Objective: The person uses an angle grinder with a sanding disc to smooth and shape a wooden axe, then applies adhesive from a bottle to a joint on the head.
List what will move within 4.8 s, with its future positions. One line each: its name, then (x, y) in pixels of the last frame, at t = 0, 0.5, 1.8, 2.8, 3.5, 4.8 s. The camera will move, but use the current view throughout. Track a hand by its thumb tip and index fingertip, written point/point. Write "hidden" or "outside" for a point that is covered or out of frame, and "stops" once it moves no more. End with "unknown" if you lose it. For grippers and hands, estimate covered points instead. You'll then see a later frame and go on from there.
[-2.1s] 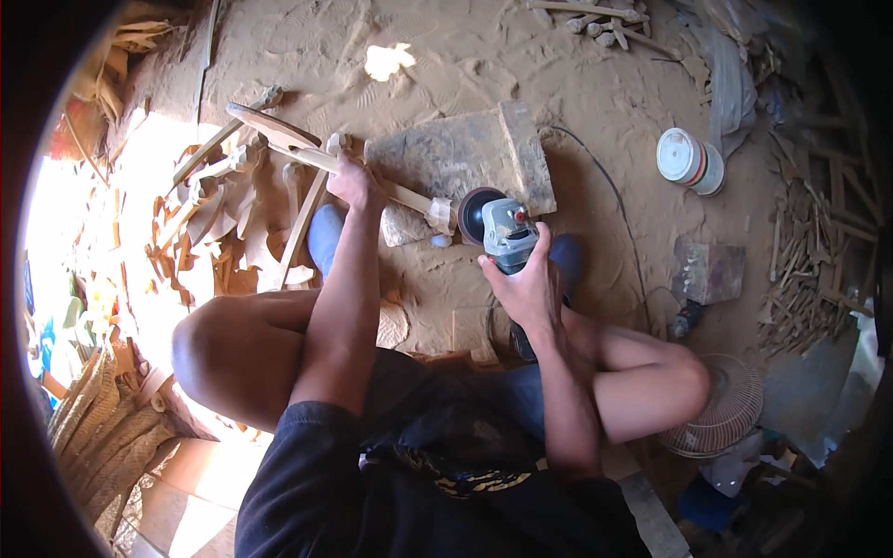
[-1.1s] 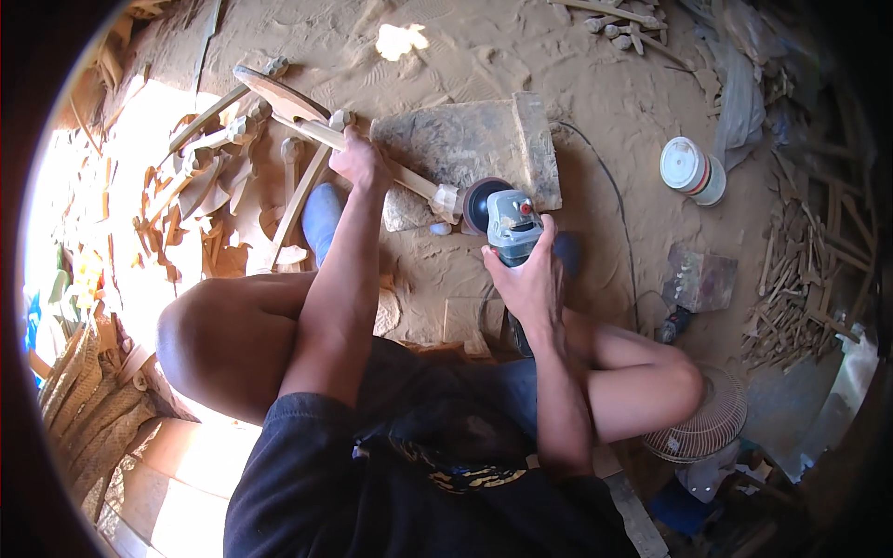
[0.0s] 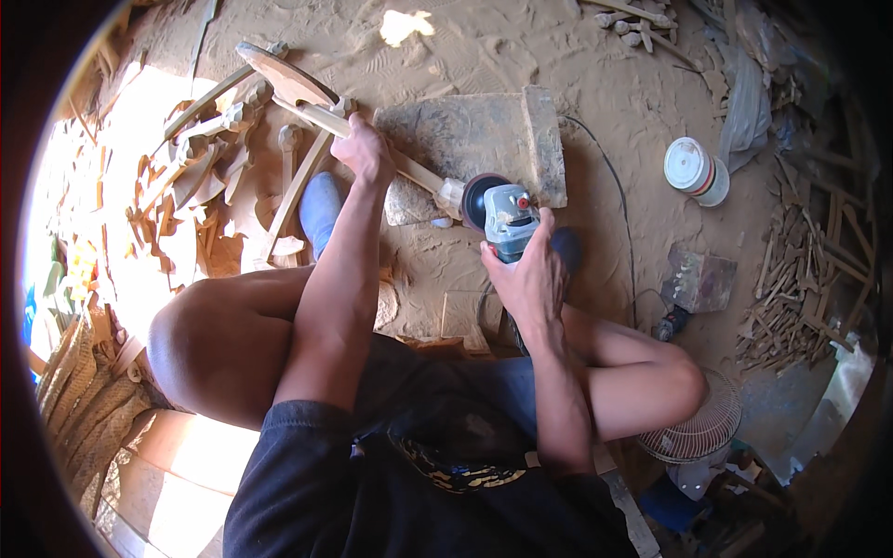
wooden axe: (345, 130) (343, 133) (349, 123) (358, 118) (325, 96) (323, 117)
angle grinder with sanding disc: (511, 234) (525, 236) (541, 251) (575, 269) (538, 280) (536, 280)
left hand: (355, 116)/(363, 121) (352, 117)/(361, 121) (364, 114)/(370, 123) (386, 99)/(380, 131) (376, 91)/(363, 118) (362, 97)/(354, 120)
right hand: (491, 245)/(547, 208) (501, 247)/(557, 213) (515, 258)/(573, 231) (542, 276)/(602, 240) (498, 291)/(577, 245) (495, 305)/(575, 245)

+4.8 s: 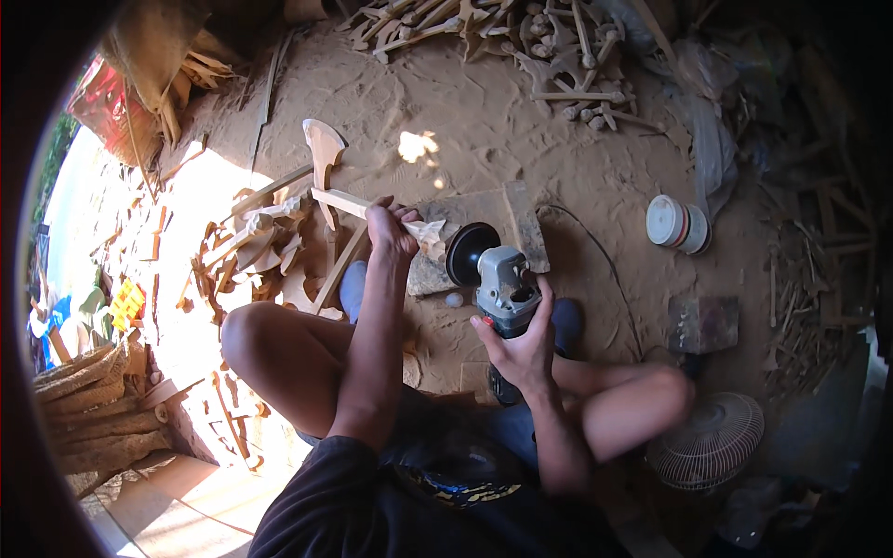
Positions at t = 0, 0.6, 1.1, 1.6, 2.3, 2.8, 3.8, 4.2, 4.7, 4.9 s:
wooden axe: (363, 209) (357, 204) (363, 206) (329, 164) (341, 139) (343, 137) (342, 140) (341, 141) (350, 141) (352, 142)
angle grinder with sanding disc: (507, 301) (505, 293) (519, 299) (508, 303) (499, 309) (493, 306) (493, 307) (504, 307) (525, 307) (542, 312)
left hand: (388, 197)/(384, 212) (388, 194)/(384, 208) (393, 194)/(388, 208) (378, 174)/(368, 188) (410, 184)/(394, 191) (413, 188)/(397, 193) (409, 189)/(393, 197) (406, 187)/(388, 197) (414, 191)/(396, 199) (414, 190)/(396, 199)
right hand: (478, 321)/(532, 274) (481, 319)/(537, 272) (484, 316)/(544, 276) (496, 315)/(534, 277) (472, 317)/(519, 278) (471, 320)/(516, 280) (479, 322)/(521, 281) (476, 329)/(525, 276) stops

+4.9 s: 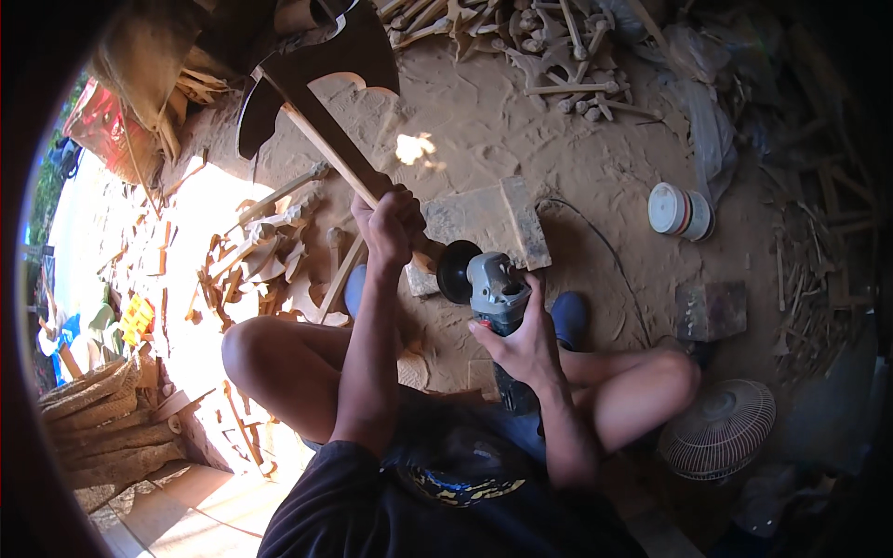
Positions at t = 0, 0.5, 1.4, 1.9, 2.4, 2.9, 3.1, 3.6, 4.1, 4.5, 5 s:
wooden axe: (339, 151) (274, 105) (243, 126) (281, 121) (254, 126) (237, 125) (249, 109) (273, 98) (274, 99) (251, 85) (270, 82)
angle grinder with sanding disc: (500, 303) (527, 321) (418, 270) (445, 234) (422, 221) stops
left hand: (404, 193)/(386, 203) (294, 123)/(302, 133) (253, 101)/(266, 110) (277, 99)/(292, 106) (268, 98)/(278, 109) (261, 107)/(260, 124) (276, 96)/(274, 117) (305, 86)/(304, 101) (310, 87)/(304, 103) (289, 71)/(285, 86) (306, 76)/(306, 87)
right hand: (477, 327)/(523, 274) (527, 280)/(537, 264) (471, 295)/(480, 295) (487, 265)/(507, 246) (401, 310)/(402, 304) (403, 318)/(405, 320) (427, 243)/(427, 229) (381, 217)/(363, 190) (362, 214)/(344, 174) (341, 180)/(382, 141) (362, 160)/(381, 126)

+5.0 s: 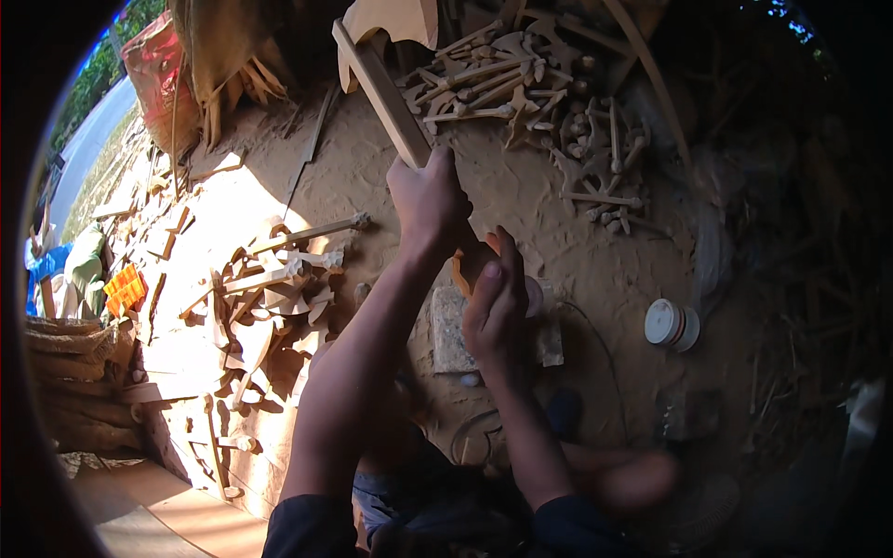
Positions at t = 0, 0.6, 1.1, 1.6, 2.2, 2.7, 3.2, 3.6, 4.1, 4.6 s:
wooden axe: (406, 139) (398, 148) (412, 158) (432, 154) (498, 175) (500, 178) (499, 176) (496, 181) (491, 181) (484, 183)
small white glue bottle: (470, 379) (470, 379) (470, 379) (468, 386) (561, 315) (548, 302) (543, 299) (552, 308) (557, 323) (578, 315)
left hand: (445, 152)/(440, 162) (434, 155)/(424, 174) (448, 163)/(436, 171) (467, 166)/(456, 176) (529, 199)/(517, 211) (531, 198)/(520, 211) (528, 195)/(519, 209) (531, 196)/(522, 211) (526, 193)/(515, 205) (516, 190)/(509, 199)
right hand: (489, 263)/(500, 231) (455, 311)/(469, 267) (464, 398)/(486, 386) (459, 387)/(467, 381) (563, 339)/(569, 311) (579, 323)/(559, 289) (579, 318)/(556, 285) (586, 331)/(563, 296) (589, 342)/(568, 311) (601, 334)/(587, 302)

